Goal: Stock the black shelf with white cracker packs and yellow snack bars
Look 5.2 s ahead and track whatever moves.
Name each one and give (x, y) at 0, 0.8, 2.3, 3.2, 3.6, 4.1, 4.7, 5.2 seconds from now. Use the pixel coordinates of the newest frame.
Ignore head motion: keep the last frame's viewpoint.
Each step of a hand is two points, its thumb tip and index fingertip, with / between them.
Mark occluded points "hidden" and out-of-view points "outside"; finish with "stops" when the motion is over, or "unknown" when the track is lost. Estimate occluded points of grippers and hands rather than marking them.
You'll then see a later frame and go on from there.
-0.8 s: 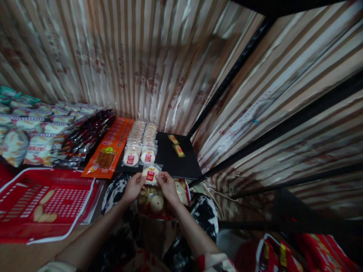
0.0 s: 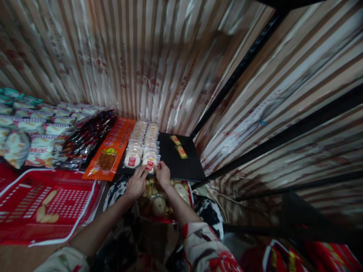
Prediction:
left hand: (143, 179)/(150, 170) (148, 176)/(150, 166) (150, 171)/(153, 159) (150, 171)/(151, 161) (140, 172)/(140, 163) (136, 170)/(138, 161) (147, 185)/(151, 185) (153, 211)/(156, 211)
right hand: (154, 166)/(155, 166) (152, 153)/(155, 146) (149, 127)/(152, 124) (152, 131)/(152, 128) (145, 160)/(140, 155) (149, 165)/(143, 160) (166, 190)/(162, 188) (163, 208)/(163, 199)

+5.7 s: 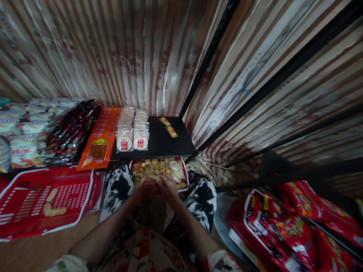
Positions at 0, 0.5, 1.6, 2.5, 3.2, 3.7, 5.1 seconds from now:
white cracker pack with red label: (153, 180) (150, 171) (141, 156) (142, 144) stops
white cracker pack with red label: hidden (176, 170) (176, 170) (176, 170) (176, 170) (175, 171) (154, 172)
left hand: (146, 176)/(152, 181) (145, 173)/(147, 170) (131, 162)/(133, 154) (138, 160)/(141, 152) (141, 163)/(145, 158) (147, 175)/(151, 176) (149, 175)/(149, 176)
right hand: (159, 180)/(156, 178) (161, 177)/(154, 174) (146, 156)/(148, 156) (147, 148)/(149, 140) (153, 157)/(153, 151) (173, 171)/(172, 166) (160, 175)/(163, 175)

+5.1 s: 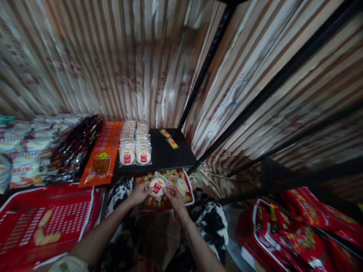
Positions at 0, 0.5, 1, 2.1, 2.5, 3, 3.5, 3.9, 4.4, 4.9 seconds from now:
white cracker pack with red label: (158, 186) (148, 179) (129, 168) (127, 160) stops
white cracker pack with red label: (182, 186) (182, 186) (182, 186) (182, 186) (182, 186) (178, 185) (178, 185) (171, 185) (159, 194) (153, 197)
left hand: (153, 189)/(152, 191) (143, 181)/(144, 181) (126, 176)/(122, 166) (126, 176)/(129, 166) (127, 176)/(129, 166) (130, 179)/(134, 171) (135, 182)/(140, 178) (138, 189)/(142, 183) (149, 194)/(148, 185) (149, 195)/(149, 190)
right hand: (164, 189)/(166, 189) (153, 178)/(154, 179) (137, 166)/(137, 168) (138, 171)/(133, 165) (144, 178)/(138, 172) (176, 188)/(178, 182) (180, 190)/(177, 191) (178, 186)/(177, 187) (169, 187)/(171, 192) (156, 193)/(158, 189)

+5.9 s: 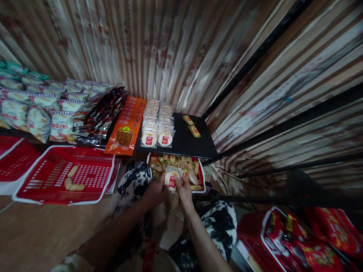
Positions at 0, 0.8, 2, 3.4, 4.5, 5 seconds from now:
white cracker pack with red label: (172, 180) (168, 187) (170, 143) (167, 137) stops
left hand: (167, 186)/(169, 175) (166, 208)/(163, 187) (164, 157)/(160, 148) (162, 145)/(151, 132) (163, 144)/(153, 132) (162, 146)/(157, 135)
right hand: (175, 177)/(175, 175) (173, 181)/(174, 180) (175, 143)/(175, 142) (171, 138)/(176, 134) (169, 142)/(175, 136) (169, 142)/(174, 136)

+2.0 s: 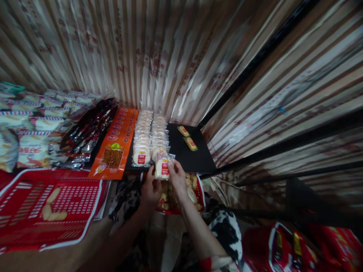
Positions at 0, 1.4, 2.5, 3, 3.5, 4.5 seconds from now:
white cracker pack with red label: (164, 166) (159, 157) stops
left hand: (158, 180)/(153, 167) (156, 163)/(142, 150) (156, 163)/(144, 150) (155, 165)/(149, 154) (157, 170)/(160, 162) (159, 167)/(160, 161)
right hand: (169, 163)/(169, 160) (165, 155)/(171, 149) (163, 159)/(170, 151) (163, 160)/(169, 152) (164, 160)/(168, 152) (155, 127)/(155, 125)

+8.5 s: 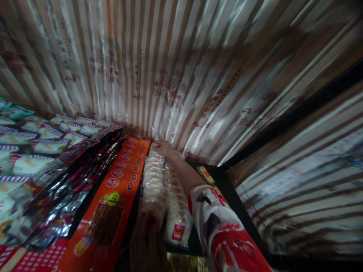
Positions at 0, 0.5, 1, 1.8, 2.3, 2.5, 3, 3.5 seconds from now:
left hand: (153, 238)/(157, 223) (153, 236)/(158, 224) (153, 236)/(158, 225) (160, 246)/(166, 240) outside outside outside outside

